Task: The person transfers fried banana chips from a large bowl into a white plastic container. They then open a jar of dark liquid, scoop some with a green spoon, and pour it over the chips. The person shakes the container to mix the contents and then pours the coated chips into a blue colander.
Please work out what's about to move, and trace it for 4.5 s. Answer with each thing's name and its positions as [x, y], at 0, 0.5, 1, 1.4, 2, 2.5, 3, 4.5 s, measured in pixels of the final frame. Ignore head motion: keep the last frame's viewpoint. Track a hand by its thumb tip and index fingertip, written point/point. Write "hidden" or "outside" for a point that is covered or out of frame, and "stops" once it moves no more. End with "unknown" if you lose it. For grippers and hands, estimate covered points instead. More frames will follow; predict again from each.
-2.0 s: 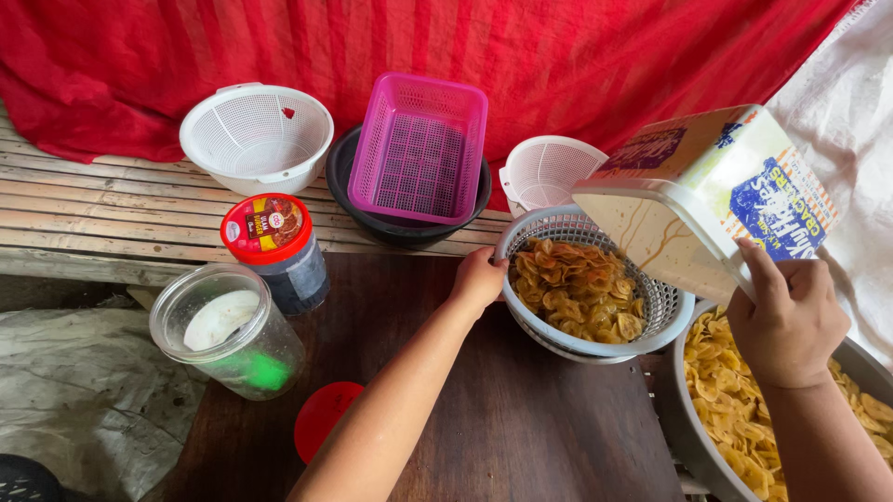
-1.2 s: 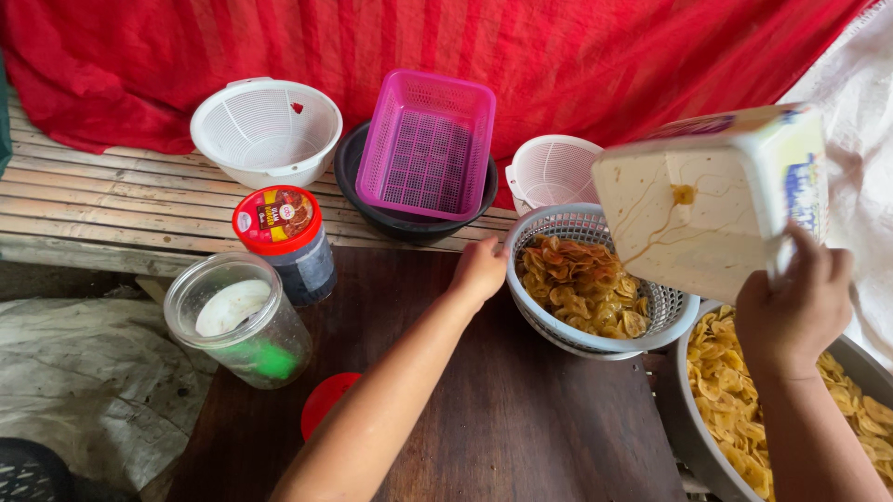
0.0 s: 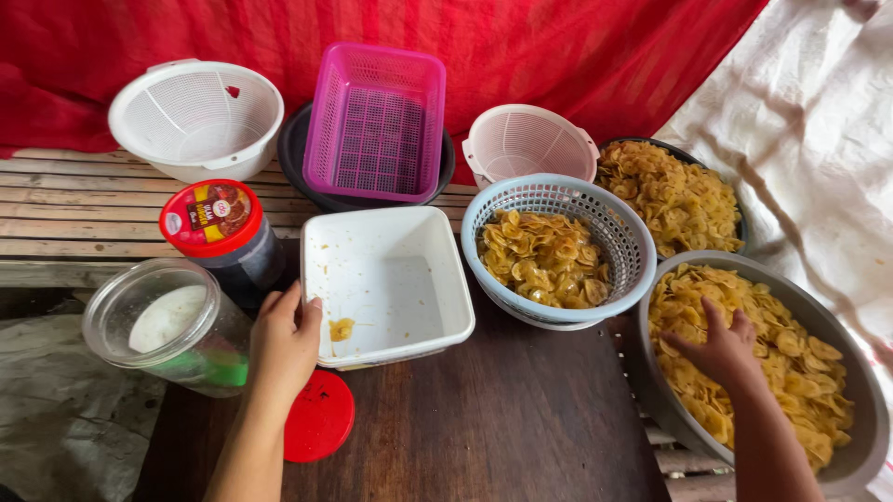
handful of banana chips: hidden hidden hidden [710, 337] [794, 261] [388, 263] [381, 308] [381, 308]
right hand: [663, 334]/[708, 295] [668, 319]/[717, 294] [672, 323]/[710, 302] [691, 330]/[718, 310] [791, 240]/[793, 216] [358, 276]/[373, 229] [671, 191]/[690, 168] [659, 311]/[700, 291]

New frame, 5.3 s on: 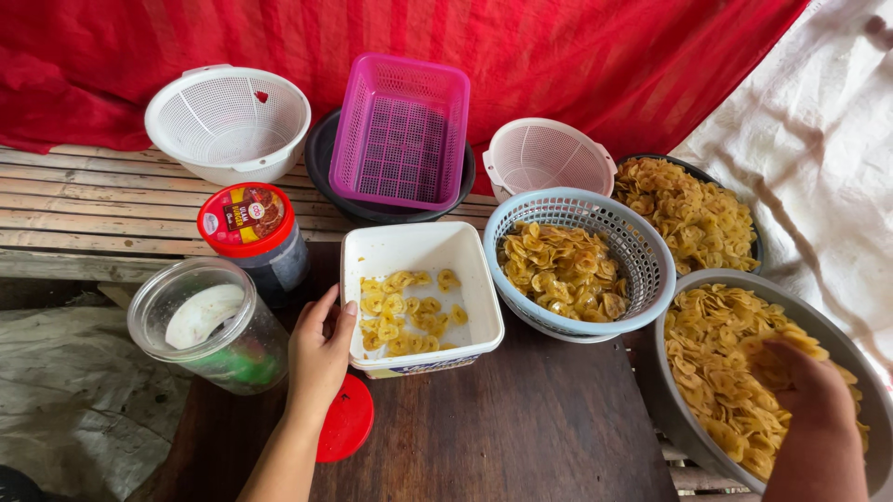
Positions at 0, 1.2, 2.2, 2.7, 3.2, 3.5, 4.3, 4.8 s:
handful of banana chips: hidden hidden hidden [698, 363] [738, 361] [777, 345] [415, 302] hidden
left hand: [354, 307]/[345, 286] [357, 311]/[344, 289] [359, 311]/[347, 290] [359, 311]/[347, 289] [358, 310]/[346, 287] [360, 309]/[346, 287] [352, 305]/[340, 286] [103, 275]/[67, 252]
right hand: [760, 343]/[769, 333] [654, 262]/[656, 243] [675, 370]/[691, 342] [677, 371]/[692, 341] [725, 354]/[738, 340] [784, 320]/[781, 315] [431, 275]/[421, 267] [367, 281]/[364, 266]

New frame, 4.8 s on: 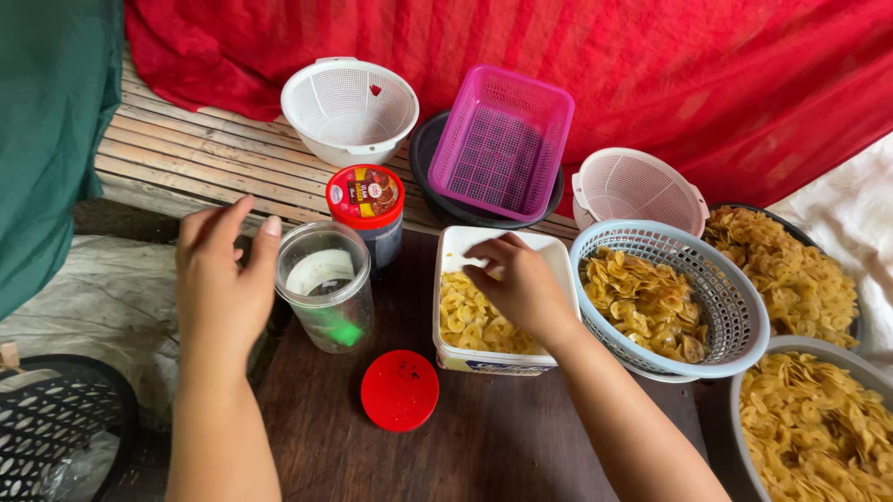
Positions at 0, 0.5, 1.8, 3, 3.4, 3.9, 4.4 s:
red lid with printed label: [366, 195] [357, 189] [362, 198] [370, 338] [344, 426] [345, 426] [328, 421]
left hand: [275, 222]/[250, 198] [262, 220]/[278, 212] [341, 176]/[345, 173] [318, 232]/[312, 214] [359, 267]/[318, 284] [363, 266]/[324, 304] [352, 323]/[312, 306]
right hand: [469, 272]/[469, 258] [326, 235]/[327, 204] [379, 188]/[396, 185] [396, 304]/[388, 288] [355, 402]/[362, 380] [360, 419]/[379, 362] [347, 419]/[341, 359]

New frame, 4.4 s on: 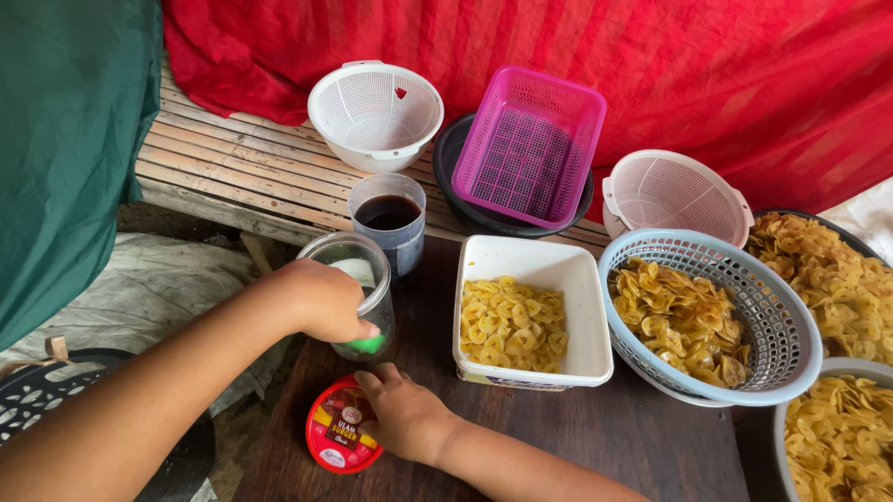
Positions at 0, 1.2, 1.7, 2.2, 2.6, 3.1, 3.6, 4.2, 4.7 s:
white square plastic container: [532, 311] [532, 311] [532, 311] [532, 311] [532, 311] [532, 311] [532, 311] [521, 309] [512, 295]
clear plastic jar: [350, 293] [347, 311] [322, 290] [265, 137] [286, 145] [292, 140] stops
green measuring scoop: [366, 339] [358, 289] [363, 227] [423, 158] [399, 182] [394, 208] [387, 218] [393, 205] [488, 215]
left hand: [371, 335]/[332, 317] [342, 247]/[335, 252] [279, 248]/[283, 245] [223, 119]/[220, 122] [255, 106]/[239, 113] [355, 199]/[357, 209] [341, 190]/[336, 204] [462, 315]/[461, 312] [448, 296]/[449, 292]
right hand: [364, 431]/[360, 369] [339, 275]/[334, 253] [391, 213]/[382, 207] [465, 152]/[447, 145] [435, 190]/[415, 169] [420, 198]/[409, 190] [425, 202]/[422, 200] [443, 194]/[435, 194] [541, 211]/[534, 212]

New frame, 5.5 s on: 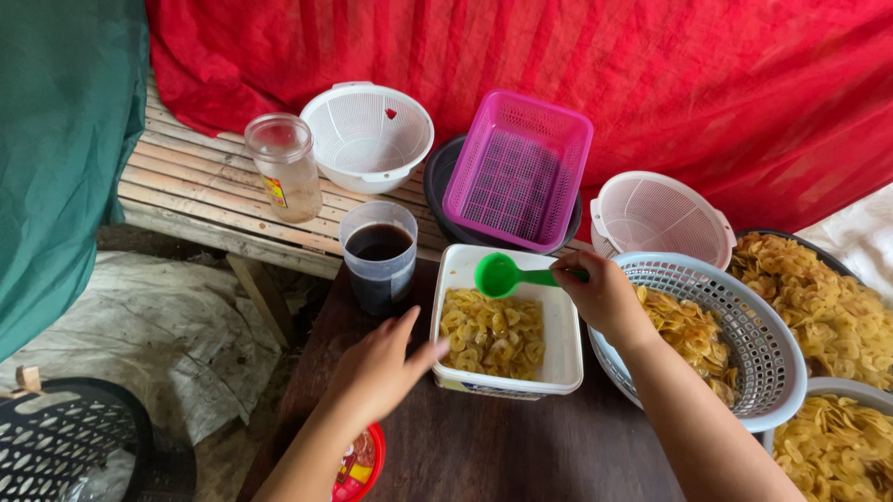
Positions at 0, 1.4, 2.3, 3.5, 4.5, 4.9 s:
green measuring scoop: [509, 276] [390, 236] [527, 297] [375, 248] [518, 289] [519, 275]
left hand: [445, 345]/[409, 301] [445, 315]/[433, 290] stops
right hand: [553, 272]/[554, 264] [444, 227]/[438, 226] [564, 289]/[559, 279] [409, 234]/[404, 233] [564, 281]/[564, 273] [570, 281]/[570, 273]

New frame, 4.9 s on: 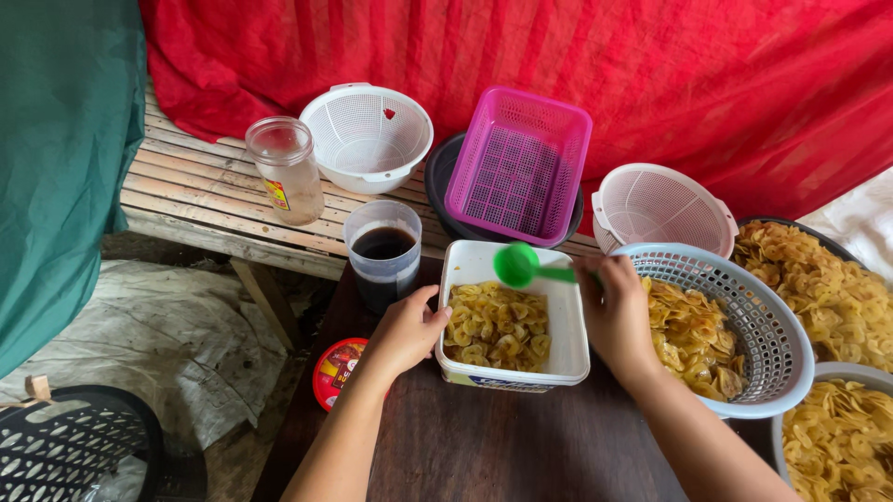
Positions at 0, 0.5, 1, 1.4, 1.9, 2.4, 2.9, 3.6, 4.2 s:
white square plastic container: [512, 315] [510, 318] [518, 309] [545, 270] [537, 286] [523, 289] [526, 283] [539, 264] [525, 286]
green measuring scoop: [527, 268] [397, 241] stops
left hand: [450, 309]/[442, 289] [455, 307]/[443, 293] [454, 299]/[450, 298] [485, 263]/[479, 245] [473, 268]/[469, 250] [462, 271]/[458, 251] [464, 272]/[468, 269] [460, 280]/[466, 273] [459, 283]/[458, 281]
right hand: [578, 272]/[578, 265] [446, 220]/[444, 199] [580, 326]/[595, 291] [609, 296]/[630, 257] [601, 308]/[615, 264] [587, 317]/[600, 271] [594, 317]/[607, 273] [604, 320]/[620, 274] [595, 321]/[604, 276]

